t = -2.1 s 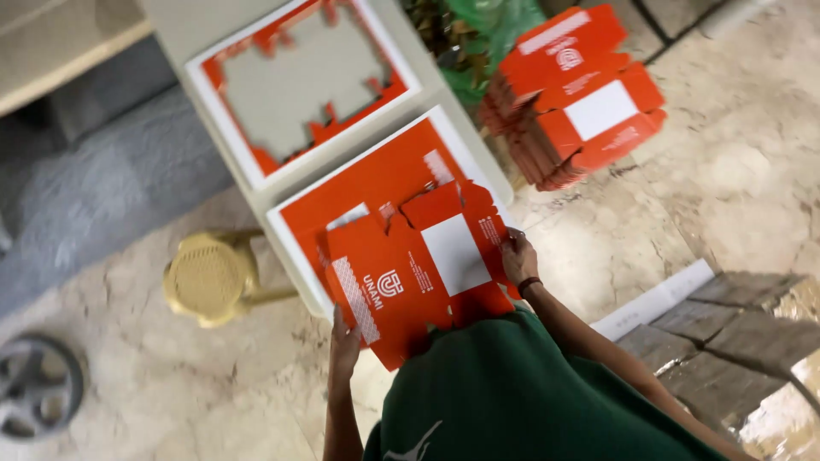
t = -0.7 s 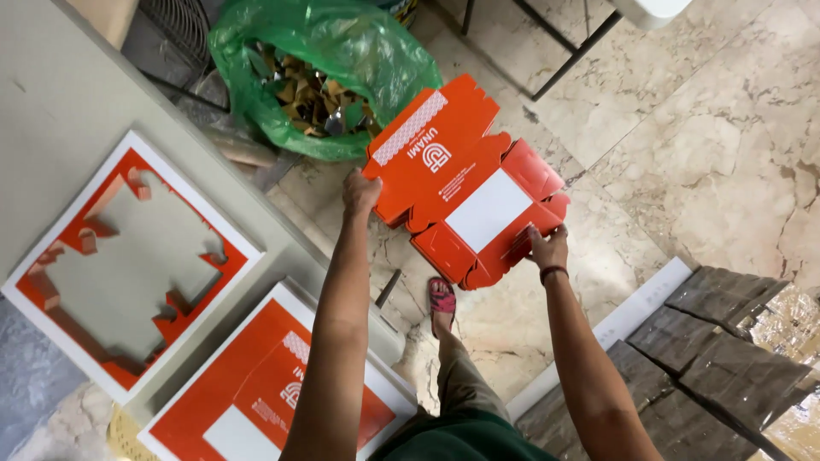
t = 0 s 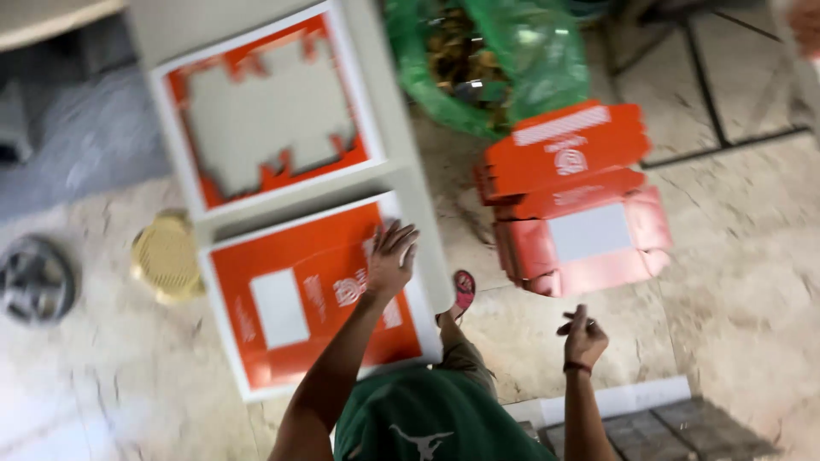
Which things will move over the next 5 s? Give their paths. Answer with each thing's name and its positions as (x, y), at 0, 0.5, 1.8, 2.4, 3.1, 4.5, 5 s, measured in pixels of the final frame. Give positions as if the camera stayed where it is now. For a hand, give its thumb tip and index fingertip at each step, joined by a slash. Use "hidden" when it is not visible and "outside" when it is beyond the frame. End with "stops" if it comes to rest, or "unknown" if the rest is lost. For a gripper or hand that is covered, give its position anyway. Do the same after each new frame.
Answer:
orange die-cut box blank: (318, 297) (317, 300) (319, 298) (297, 305) (307, 310) (304, 305) (292, 315)
white and orange cardboard border frame: (318, 297) (320, 299) (319, 298) (297, 305) (307, 310) (304, 305) (292, 315)
left hand: (414, 243)/(419, 231) (242, 261)/(220, 243) (245, 251)/(236, 238) (197, 295)/(194, 282) (236, 364)/(238, 340) (382, 336)/(347, 287) (362, 339)/(352, 283)
right hand: (582, 305)/(565, 321) (433, 336)/(443, 331) (431, 347)/(452, 340) (427, 344)/(447, 338) (425, 341)/(445, 333) (411, 339)/(418, 336) (385, 332)/(398, 333)

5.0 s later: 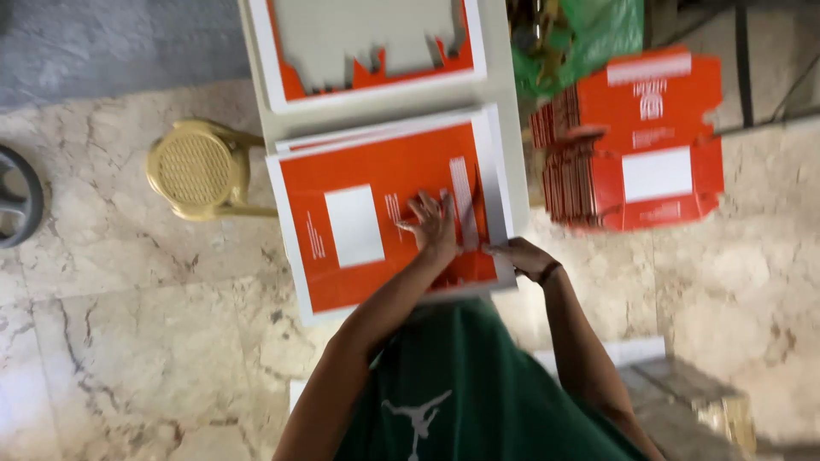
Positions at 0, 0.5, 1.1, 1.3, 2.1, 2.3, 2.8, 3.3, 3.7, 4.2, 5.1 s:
orange die-cut box blank: (391, 215) (395, 220) (394, 213) (391, 217) (402, 221) (405, 220) (411, 219) (409, 216) (413, 221) (416, 218) (413, 227)
white and orange cardboard border frame: (391, 215) (398, 220) (394, 213) (391, 217) (402, 221) (405, 220) (411, 219) (409, 215) (414, 220) (416, 217) (413, 227)
left hand: (452, 249)/(451, 190) (432, 214)/(456, 180) (428, 201)/(443, 171) (389, 163)/(383, 136) (421, 287)/(450, 241) (420, 282)/(452, 240) (404, 290)/(432, 243) (394, 286)/(415, 245) (361, 300)/(388, 254) (353, 279)/(384, 237) (380, 183)/(366, 154)
right hand: (486, 237)/(487, 246) (453, 134)/(475, 142) (486, 220)/(505, 229) (489, 271)/(490, 277) (436, 275)/(438, 296) (435, 279)/(443, 292) (437, 282)/(445, 297) (439, 293)/(444, 301) (383, 317)/(385, 317) (378, 321)/(377, 322) (382, 303)/(379, 304)

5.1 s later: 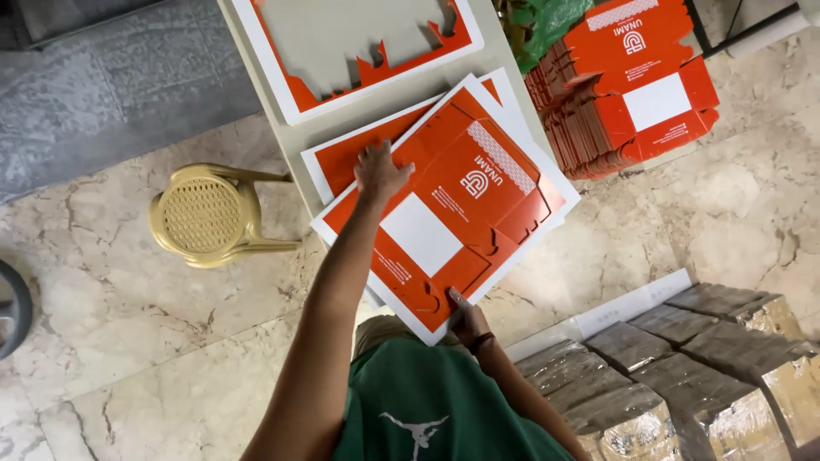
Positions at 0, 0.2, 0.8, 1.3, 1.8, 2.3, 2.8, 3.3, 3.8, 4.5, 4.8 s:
orange die-cut box blank: (448, 209) (461, 223) (427, 186) (426, 218) (420, 214) (424, 205) (424, 206) (436, 204) (448, 202) stops
white and orange cardboard border frame: (448, 209) (461, 223) (421, 169) (421, 209) (420, 206) (426, 198) (421, 201) (434, 199) (448, 199) (454, 192) (447, 193)
left hand: (413, 169)/(390, 146) (423, 187)/(405, 173) (396, 263)/(386, 247) (467, 313)/(468, 305) (516, 234)/(504, 188) (495, 206)/(488, 185) (366, 303)/(345, 287) (378, 283)/(340, 251) (472, 256)/(461, 200) (461, 241)/(453, 197) (450, 236)/(446, 191)
right hand: (445, 285)/(438, 291) (467, 306)/(467, 308) (543, 183)/(565, 171) (552, 222)/(559, 240) (524, 232)/(523, 231) (524, 218)/(527, 227) (487, 252)/(478, 262) (474, 254)/(465, 276) (478, 261)/(478, 259) (481, 239)/(484, 274) (483, 241)/(477, 262)

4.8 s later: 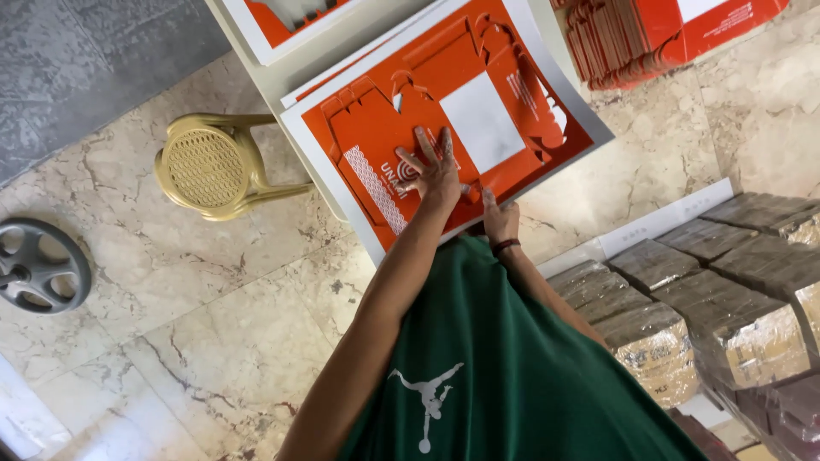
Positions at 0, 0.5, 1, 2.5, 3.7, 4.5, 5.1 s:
white and orange cardboard border frame: (446, 133) (438, 137) (442, 136) (438, 121) outside outside outside
left hand: (452, 180)/(445, 130) (464, 185)/(442, 133) (376, 214)/(341, 217) (362, 221)/(328, 220) outside (303, 44)/(305, 38) (357, 164)/(315, 160)
right hand: (486, 184)/(480, 207) (483, 199)/(483, 203) (561, 112)/(577, 101) (540, 77)/(557, 59) outside outside (521, 70)/(536, 37)

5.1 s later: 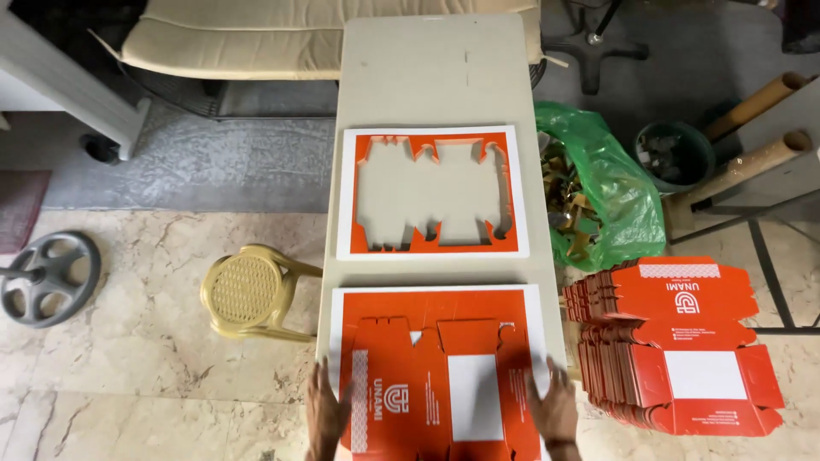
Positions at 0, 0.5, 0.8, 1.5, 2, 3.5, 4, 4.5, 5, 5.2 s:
orange die-cut box blank: (438, 394) (433, 397) (430, 422) (437, 438) (550, 411) (693, 336) (684, 339) stops
orange printed sheet with white border: (438, 314) (438, 314) (438, 314) (438, 314) (438, 314) (412, 366) (444, 366) stops
left hand: (354, 375)/(324, 352) (344, 408)/(323, 387) (349, 424)/(326, 395) (368, 389)/(355, 359) (358, 390)/(349, 366) (340, 375)/(325, 366) (355, 302)/(346, 285) (356, 301)/(350, 292) stops
right hand: (522, 372)/(543, 353) (514, 408)/(536, 395) (516, 430)/(521, 432) outside outside (684, 409)/(686, 433) (543, 450)/(555, 448) (542, 446)/(560, 440) (543, 447)/(561, 445) (541, 450)/(560, 449)

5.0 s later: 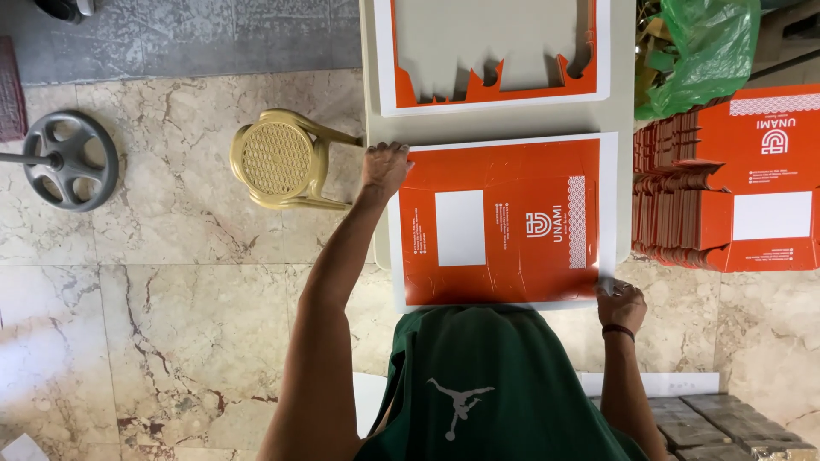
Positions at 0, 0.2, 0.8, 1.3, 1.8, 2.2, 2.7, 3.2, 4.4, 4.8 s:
orange printed sheet with white border: (500, 224) (499, 224) (500, 223) (501, 226) (497, 231) (496, 226) (501, 226) (505, 247) (516, 226) (505, 230)
left hand: (410, 162)/(405, 152) (411, 159)/(405, 152) (411, 154)/(405, 151) (412, 161)/(405, 148) (387, 163)/(384, 164) (375, 227)/(374, 218) (404, 273)/(397, 252) (380, 286)/(371, 271) (558, 263)/(547, 208) (546, 243)/(571, 202)
right hand: (597, 287)/(614, 285) (596, 289)/(613, 288) (596, 287)/(611, 285) (593, 285)/(609, 283) (591, 283)/(605, 282) (593, 281)/(604, 278) (590, 279)/(602, 273) (586, 307)/(599, 300) (596, 286)/(609, 307) (596, 155)/(586, 156)

